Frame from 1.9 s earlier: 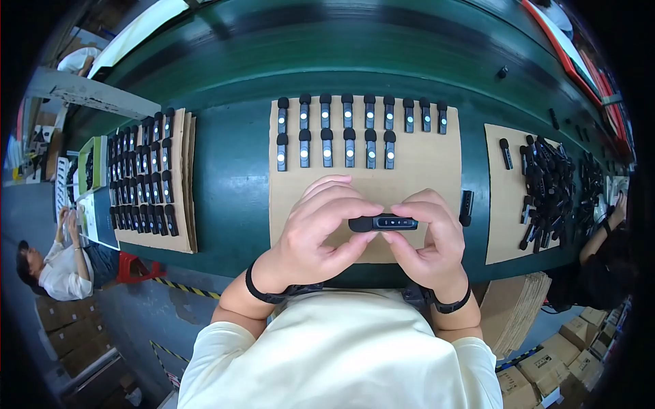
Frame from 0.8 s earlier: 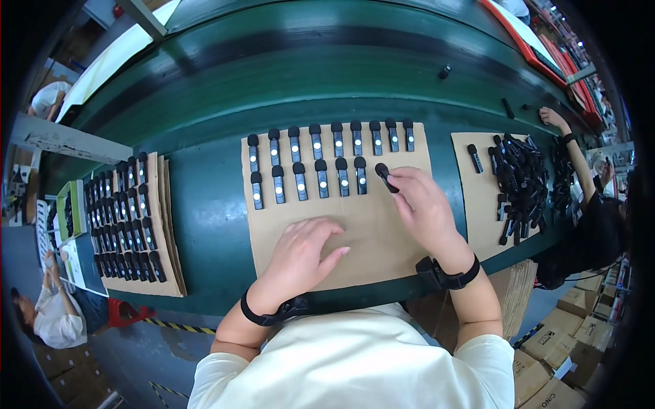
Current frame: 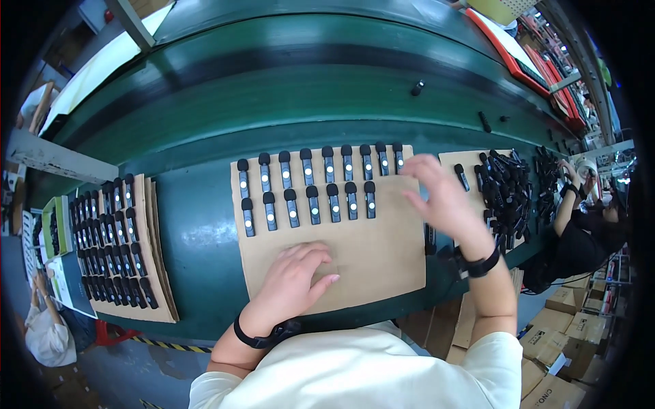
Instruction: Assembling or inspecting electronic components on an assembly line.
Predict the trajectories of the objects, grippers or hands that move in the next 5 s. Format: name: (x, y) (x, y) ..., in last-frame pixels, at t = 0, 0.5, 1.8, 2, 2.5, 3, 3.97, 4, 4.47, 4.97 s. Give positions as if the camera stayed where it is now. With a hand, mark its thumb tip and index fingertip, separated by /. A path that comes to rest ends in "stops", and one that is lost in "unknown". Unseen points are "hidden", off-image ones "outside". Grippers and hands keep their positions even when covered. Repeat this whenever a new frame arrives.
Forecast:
black clip-on microphone: (418, 89) (409, 87) (378, 261) (371, 260) (398, 273) (378, 288) (368, 284) (368, 284) (366, 282) (364, 272)
black clip-on microphone: (430, 238) (430, 238) (427, 233) (451, 223) (475, 222) stops
right hand: (410, 193)/(408, 174) (412, 92)/(408, 75) (422, 250)/(425, 242) (444, 239)/(446, 233) (414, 268)/(417, 240) (377, 288)/(382, 261) (374, 284)/(380, 262) (375, 284)/(380, 262) (379, 280)/(380, 264) (383, 269)/(382, 254)

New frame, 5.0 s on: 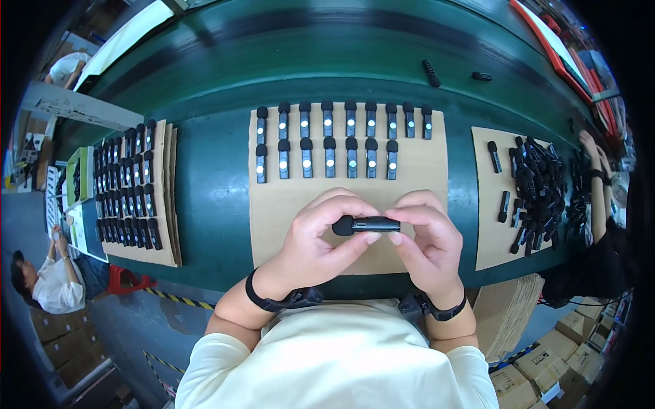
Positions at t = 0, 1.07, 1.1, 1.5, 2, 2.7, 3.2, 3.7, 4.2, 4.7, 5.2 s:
black clip-on microphone: (366, 225) (411, 158) stops
black clip-on microphone: (431, 74) (431, 74) (431, 74) (386, 62) (346, 199) (363, 253) (374, 243) (361, 239) (421, 185) (431, 165) (431, 161)
left hand: (370, 239)/(370, 210) (349, 245)/(348, 221) (349, 245)/(348, 220) (352, 244)/(349, 220) (352, 245)/(347, 220) (365, 256)/(357, 231) (363, 245)/(362, 227) (357, 239)/(359, 221) (355, 235)/(356, 214) (354, 256)/(355, 230) (330, 229)/(333, 206)
right hand: (394, 232)/(393, 212) (418, 153)/(415, 134) (416, 141)/(413, 122) (395, 80)/(392, 71) (395, 214)/(390, 186) (395, 250)/(397, 220) (383, 231)/(387, 207) (372, 227)/(373, 197) (422, 199)/(426, 182) (435, 190)/(436, 184) (472, 140)/(474, 127)

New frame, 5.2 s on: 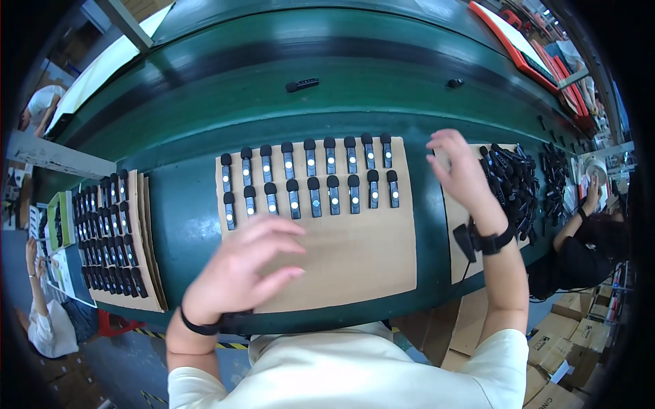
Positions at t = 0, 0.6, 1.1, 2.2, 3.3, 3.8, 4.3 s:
black clip-on microphone: (302, 85) (302, 85) (256, 83) (284, 275) (224, 264) (230, 260) (227, 253)
black clip-on microphone: (455, 83) (442, 81) (425, 70) hidden (311, 261) (304, 258) (294, 264)
left hand: (297, 273)/(297, 251) (258, 97)/(253, 95) (262, 96)/(256, 90) (300, 276)/(295, 254) (237, 268)/(235, 257) (239, 277)/(237, 261) (243, 274)/(235, 252)
right hand: (432, 159)/(433, 147) (443, 84)/(441, 74) (422, 77)/(414, 68) unknown

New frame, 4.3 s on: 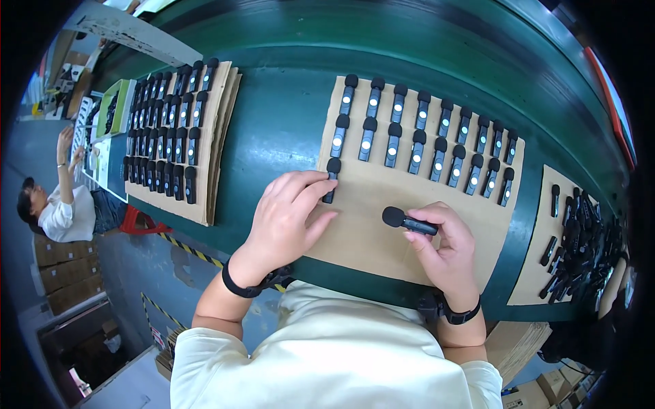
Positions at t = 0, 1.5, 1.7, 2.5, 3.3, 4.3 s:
black clip-on microphone: (409, 222) (412, 238) (415, 235) (357, 188) (358, 182) (358, 182)
black clip-on microphone: (555, 200) (555, 200) (555, 200) (555, 200) (555, 200) (410, 253)
left hand: (328, 211)/(333, 184) (403, 247)/(405, 226) (401, 243)/(406, 223) (323, 220)/(320, 200) (317, 218)/(312, 195) (390, 267)/(402, 240)
right hand: (406, 235)/(412, 216) (411, 247)/(428, 225) (418, 249)/(433, 227) (365, 217)/(360, 204) (450, 197)/(457, 173) (426, 268)/(438, 248)

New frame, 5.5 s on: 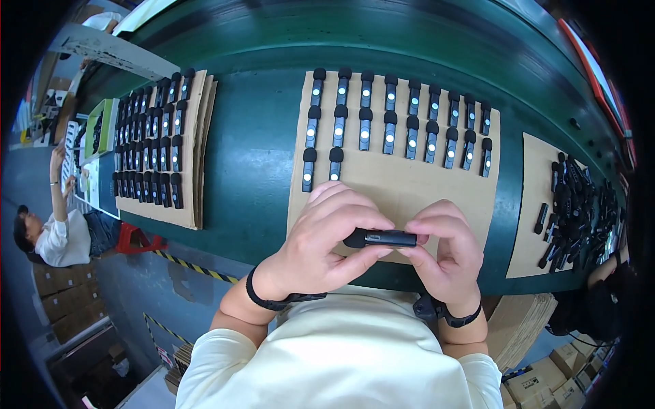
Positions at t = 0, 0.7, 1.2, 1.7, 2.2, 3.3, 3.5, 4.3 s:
black clip-on microphone: (541, 218) (541, 218) (541, 218) (521, 213) (493, 206) (403, 239) (402, 239) (402, 232)
black clip-on microphone: (380, 238) (360, 175) stops
left hand: (378, 249)/(385, 227) (341, 239)/(339, 220) (338, 243)/(338, 223) (340, 238)/(337, 223) (366, 249)/(366, 229) (387, 246)/(389, 230) (386, 246)/(388, 230) (378, 247)/(390, 229)
right hand: (401, 248)/(406, 227) (371, 203)/(367, 189) (370, 202)/(365, 188) (522, 209)/(529, 203) (502, 222)/(508, 210) (406, 236)/(414, 211) (405, 236)/(415, 213) (404, 244)/(413, 227)

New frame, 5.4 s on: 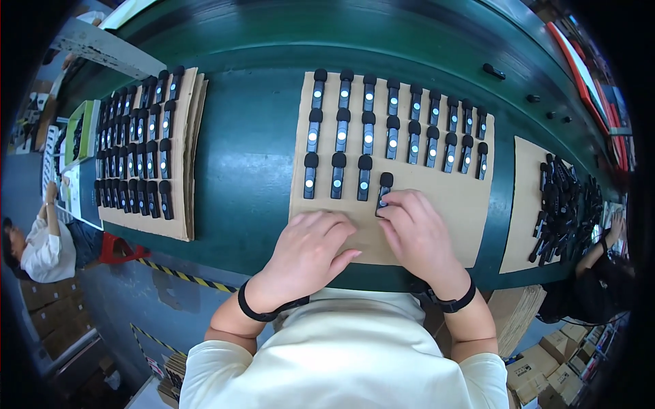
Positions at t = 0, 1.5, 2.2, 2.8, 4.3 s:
black clip-on microphone: (494, 72) (466, 110) (416, 260) (414, 257) (410, 187)
left hand: (353, 252)/(353, 231) (375, 236)/(377, 206) (396, 264)/(406, 244) (404, 265)/(410, 243) (376, 257)/(376, 236)
right hand: (388, 220)/(388, 211) (480, 124)/(480, 109) (421, 265)/(436, 242) (423, 264)/(437, 246) (434, 193)/(435, 178)

